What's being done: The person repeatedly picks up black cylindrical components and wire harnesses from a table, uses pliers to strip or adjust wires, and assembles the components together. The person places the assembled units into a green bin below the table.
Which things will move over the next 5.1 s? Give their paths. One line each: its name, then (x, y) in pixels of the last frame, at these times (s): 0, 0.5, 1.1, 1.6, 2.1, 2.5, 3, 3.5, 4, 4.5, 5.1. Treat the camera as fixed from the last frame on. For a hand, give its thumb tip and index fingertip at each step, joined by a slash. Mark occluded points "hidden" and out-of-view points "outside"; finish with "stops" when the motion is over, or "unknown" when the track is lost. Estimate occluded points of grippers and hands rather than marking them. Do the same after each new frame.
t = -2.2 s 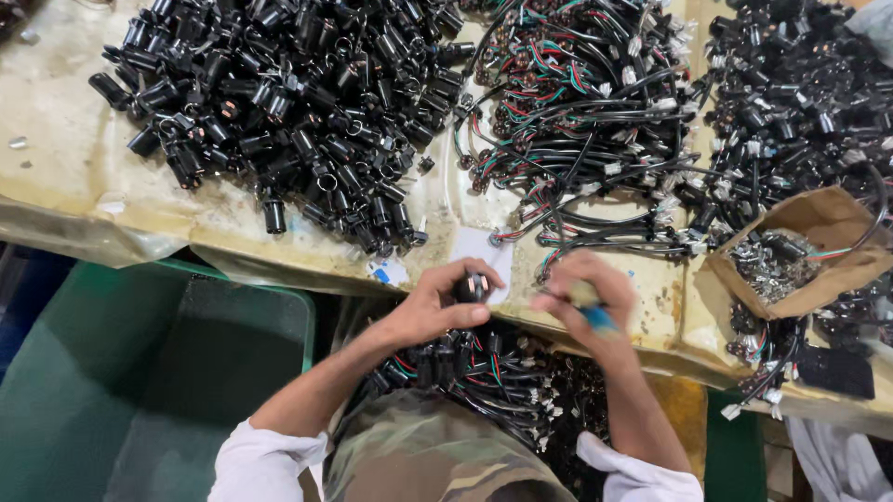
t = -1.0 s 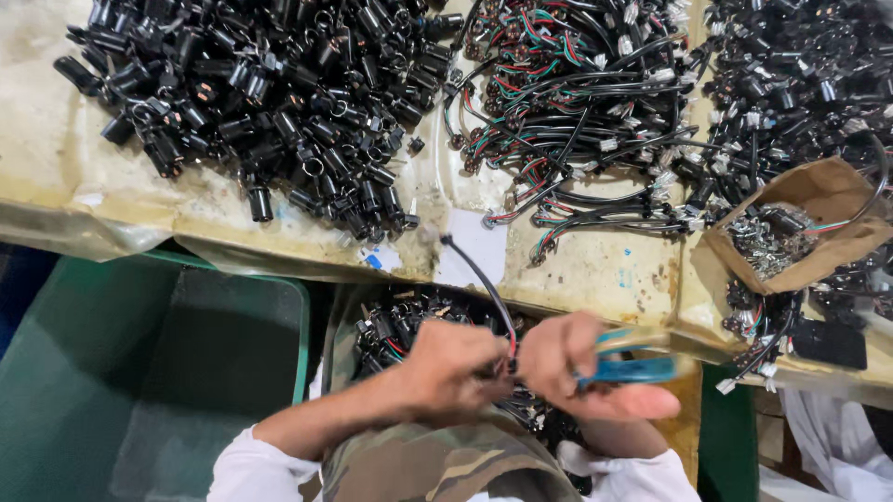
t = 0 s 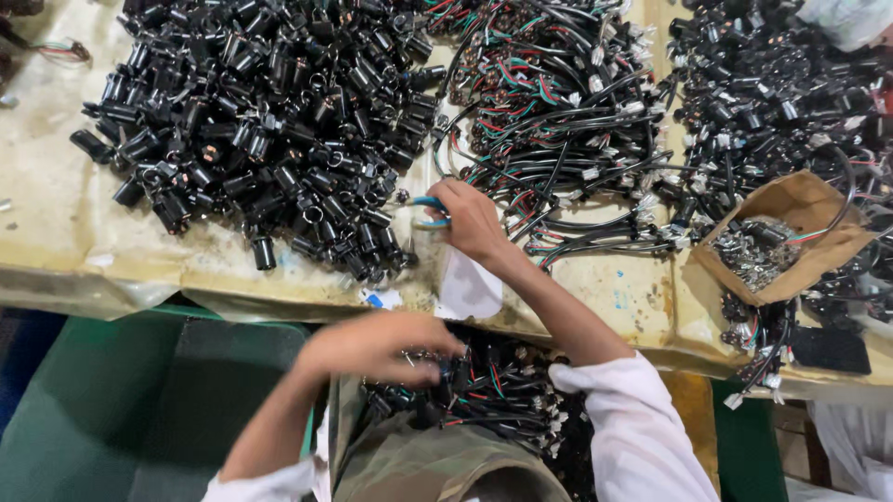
blue and yellow handled pliers: (430, 211) (413, 207) (692, 199) (454, 292) (469, 287) (550, 327) (573, 350) (532, 360) (586, 355) (592, 244) (612, 208)
black cylindrical switch body: hidden hidden (424, 162) (424, 198) (431, 264) (415, 308) (448, 332) (456, 362) (491, 428) (438, 436) hidden
black wire harness: hidden hidden hidden hidden hidden (514, 208) (516, 274) (454, 293) (484, 334) (502, 433) hidden
left hand: (429, 373)/(454, 345) (420, 113)/(425, 89) (421, 178)/(409, 163) (433, 213)/(419, 186) (426, 277)/(432, 253) (408, 288)/(424, 308) (460, 350)/(468, 326) (474, 378)/(475, 357) (501, 437)/(491, 421) (434, 463)/(452, 444) (407, 174)/(419, 162)
right hand: (431, 216)/(433, 201) (424, 211)/(423, 194) (667, 196)/(675, 187) (469, 298)/(467, 270) (466, 290)/(470, 274) (510, 321)/(523, 319) (511, 344)/(520, 335) (495, 358)/(503, 349) (612, 364)/(567, 392) (558, 248)/(569, 254) (574, 208)/(573, 200)

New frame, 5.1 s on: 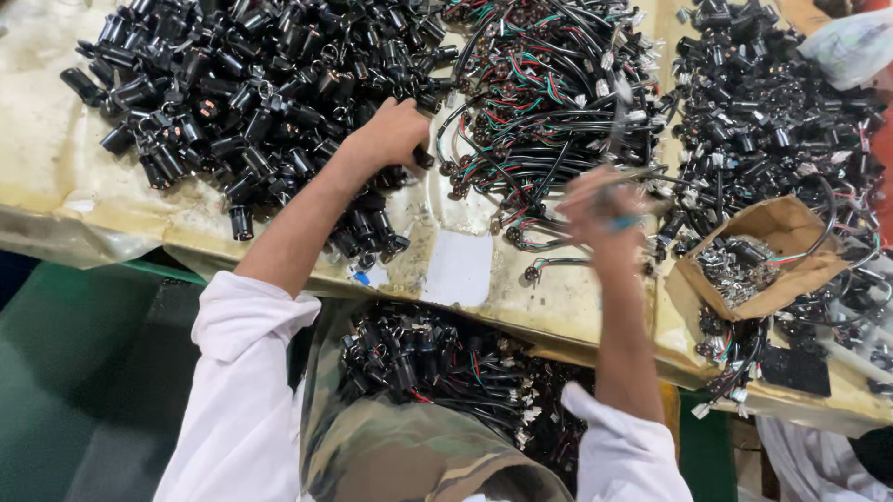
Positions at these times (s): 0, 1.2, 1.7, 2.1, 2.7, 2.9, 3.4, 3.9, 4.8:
blue and yellow handled pliers: (618, 209) (499, 348) (579, 368) (620, 300) (673, 230) (473, 289) (471, 287) (534, 319) (585, 389)
black cylindrical switch body: (420, 156) (457, 357) (484, 417) (435, 420) hidden hidden hidden hidden hidden
black wire harness: (618, 139) (481, 260) (505, 321) (504, 378) hidden hidden hidden hidden hidden
black cylindrical switch body: hidden hidden hidden hidden (385, 147) (415, 180) (429, 285) (440, 301) (482, 433)
black wire harness: hidden hidden hidden hidden hidden (535, 228) (524, 235) (509, 257) (504, 330)
left hand: (414, 159)/(426, 148) (472, 381)/(475, 363) (491, 423)/(482, 404) (452, 434)/(467, 417) (426, 167)/(401, 164) (423, 196)/(410, 176) (437, 300)/(451, 275) (447, 309)/(457, 299) (496, 451)/(479, 429)
right hand: (581, 206)/(581, 198) (476, 354)/(482, 339) (613, 390)/(560, 392) (591, 290)/(574, 301) (626, 220)/(618, 224) (475, 297)/(484, 275) (474, 294)/(477, 274) (492, 313)/(506, 302) (615, 398)/(558, 412)

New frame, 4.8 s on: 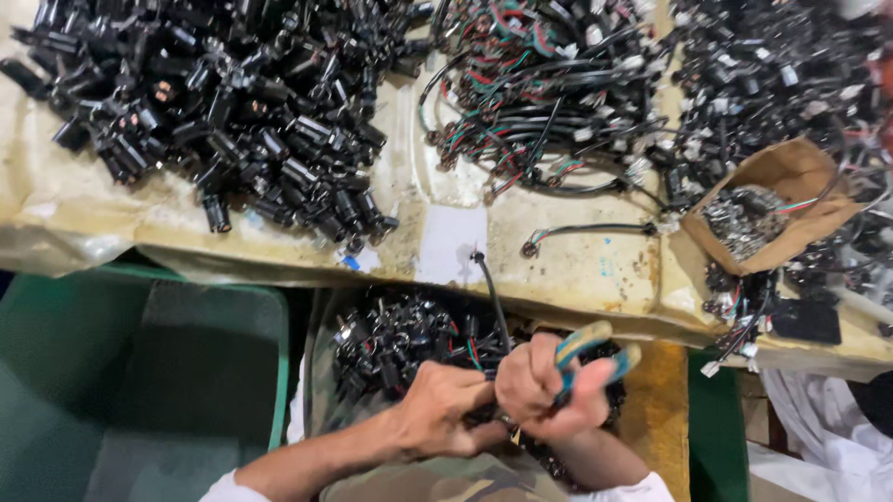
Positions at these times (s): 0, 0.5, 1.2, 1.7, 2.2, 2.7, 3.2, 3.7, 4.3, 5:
blue and yellow handled pliers: (583, 363) (589, 210) (466, 249) (481, 256) (595, 333) (559, 346) (573, 316) (490, 250) (467, 257) (462, 251)
black cylindrical switch body: (481, 413) (421, 413) hidden hidden hidden hidden hidden hidden hidden hidden
black wire harness: (495, 307) (464, 432) hidden hidden hidden hidden hidden hidden hidden hidden
black cylindrical switch body: hidden hidden (389, 194) (411, 256) (440, 330) (452, 350) (480, 376) (425, 371) hidden hidden
black wire harness: hidden hidden hidden hidden (557, 230) (433, 279) (451, 292) (480, 400) hidden hidden
black cylindrical switch body: hidden hidden hidden hidden hidden hidden hidden hidden (383, 113) (651, 162)
black wire harness: (593, 229) (593, 229) (593, 229) (593, 229) (593, 229) (593, 229) (593, 229) (593, 229) (525, 225) (549, 214)
left hand: (497, 430)/(479, 409) (432, 440)/(458, 435) (373, 199)/(377, 185) (430, 275)/(408, 243) (467, 348)/(471, 323) (468, 365)/(458, 350) (497, 395)/(481, 377) (409, 393)/(440, 378) (397, 133)/(388, 107) (632, 167)/(664, 142)
right hand: (615, 371)/(557, 388) (555, 200)/(567, 192) (457, 258)/(467, 247) (478, 266)/(487, 243) (513, 304)/(523, 297) (509, 369)/(514, 337) (599, 306)/(556, 339) (462, 271)/(454, 242) (457, 265)/(459, 245) (453, 251)/(464, 236)

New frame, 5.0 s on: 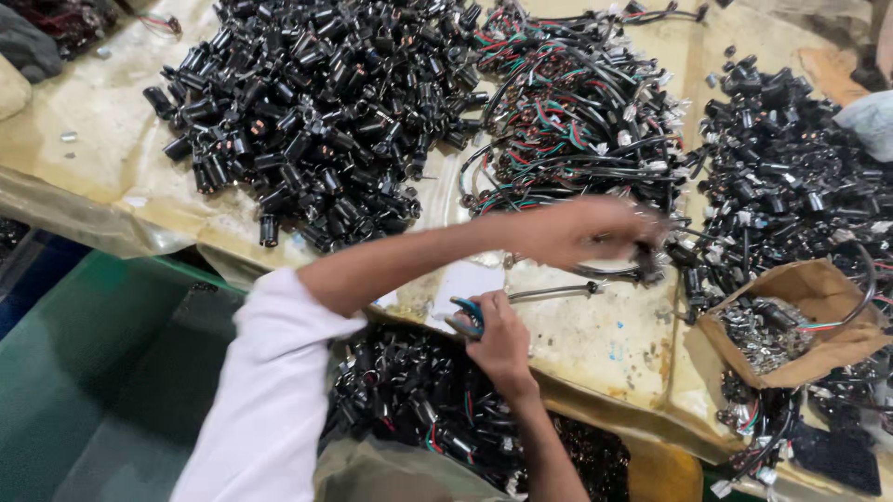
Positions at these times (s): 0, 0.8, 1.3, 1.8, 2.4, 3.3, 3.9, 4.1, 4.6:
blue and yellow handled pliers: (467, 318) (462, 315) (470, 320) (489, 398) (576, 456) (546, 212) (562, 232) (534, 234) (656, 253)
black cylindrical switch body: hidden (454, 169) (443, 242) (445, 399) (466, 461) (449, 451) hidden hidden hidden
black wire harness: (548, 291) (551, 285) (535, 287) (437, 324) (471, 364) (506, 397) (476, 459) stops
bunch of wire harnesses: hidden hidden hidden hidden (590, 177) (591, 218) (569, 251) (570, 249) (549, 260)
left hand: (628, 257)/(658, 239) (456, 183)/(452, 164) (462, 253)/(442, 232) (458, 436)/(462, 406) (486, 488)/(478, 463) (466, 475)/(481, 459) (402, 449)/(440, 428) (432, 233)/(441, 207) (438, 220)/(436, 190)
right hand: (460, 317)/(472, 304) (461, 319)/(470, 301) (460, 327)/(476, 312) (460, 416)/(470, 393) (558, 470)/(527, 469) (530, 216)/(565, 207) (543, 238)/(576, 228) (536, 235)/(550, 228) (627, 222)/(634, 213)

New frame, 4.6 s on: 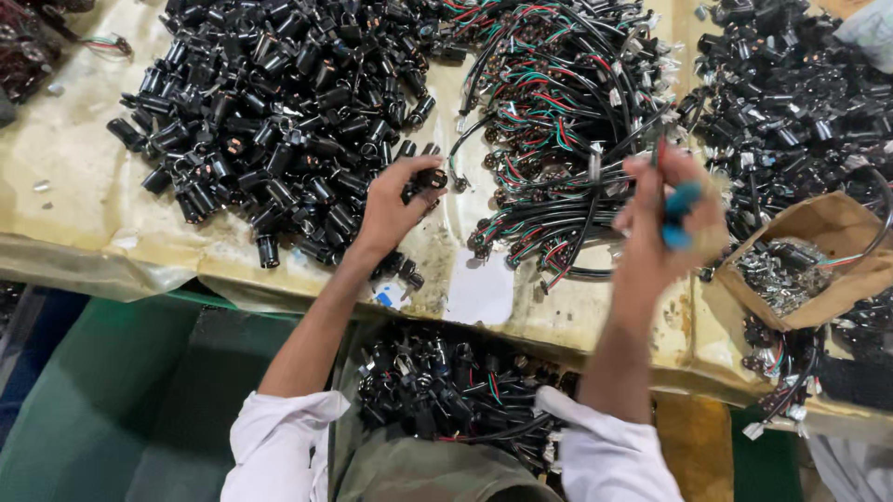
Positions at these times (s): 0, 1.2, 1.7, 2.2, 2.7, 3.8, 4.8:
blue and yellow handled pliers: (679, 215) (527, 396) (623, 406) (605, 339) (497, 311) (600, 296) (523, 376)
black cylindrical switch body: (428, 180) (469, 388) (489, 427) (427, 464) hidden hidden hidden
black wire harness: (653, 160) (491, 319) (511, 334) outside hidden hidden hidden
black cylindrical switch body: hidden hidden hidden hidden (430, 194) (459, 283) (467, 377)
black wire harness: hidden hidden hidden hidden hidden (595, 271) (490, 320)
left hand: (441, 195)/(436, 164) (486, 412)/(504, 376) (506, 428)/(499, 411) (448, 491)/(469, 472) (422, 206)/(429, 192) (472, 299)/(481, 274) (491, 390)/(487, 365)
right hand: (647, 184)/(655, 174) (503, 396)/(513, 370) (627, 421)/(576, 420) (556, 329)/(567, 322) (490, 327)/(495, 312) (564, 300)/(576, 291) (480, 376)/(493, 367)

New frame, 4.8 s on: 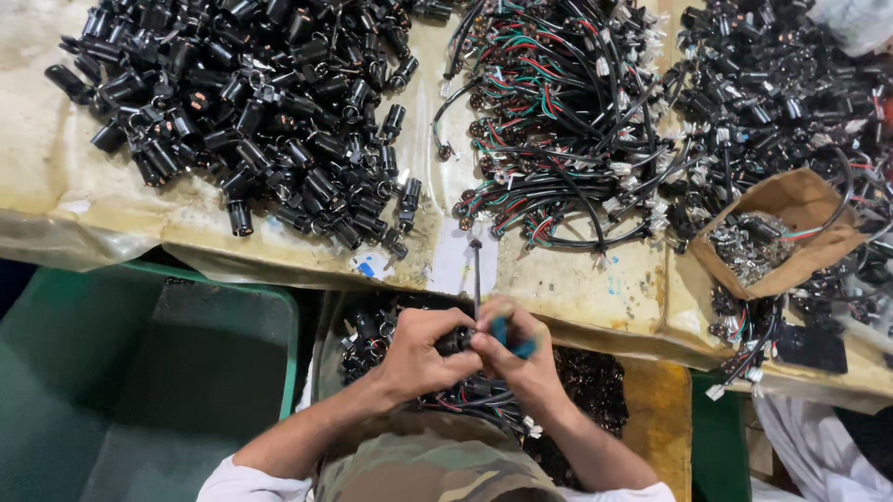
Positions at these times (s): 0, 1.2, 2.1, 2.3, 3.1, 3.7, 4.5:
blue and yellow handled pliers: (511, 337) (533, 350) (598, 406) (543, 414) (562, 231) (641, 115) (481, 270)
black cylindrical switch body: (455, 340) (462, 361) (497, 388) (466, 362) hidden hidden hidden
black wire harness: (477, 283) (475, 288) (507, 300) (494, 294) hidden hidden hidden
left hand: (479, 352)/(475, 327) (479, 381)/(476, 361) (502, 400)/(494, 380) (465, 386)/(472, 369) (431, 406)/(469, 392) (392, 367)/(377, 315) (398, 204)/(379, 177)
right hand: (467, 339)/(480, 330) (493, 356)/(500, 345) (596, 427)/(560, 405) (519, 387)/(530, 395) (534, 216)/(552, 226) (598, 101)/(599, 106) (475, 274)/(488, 258)

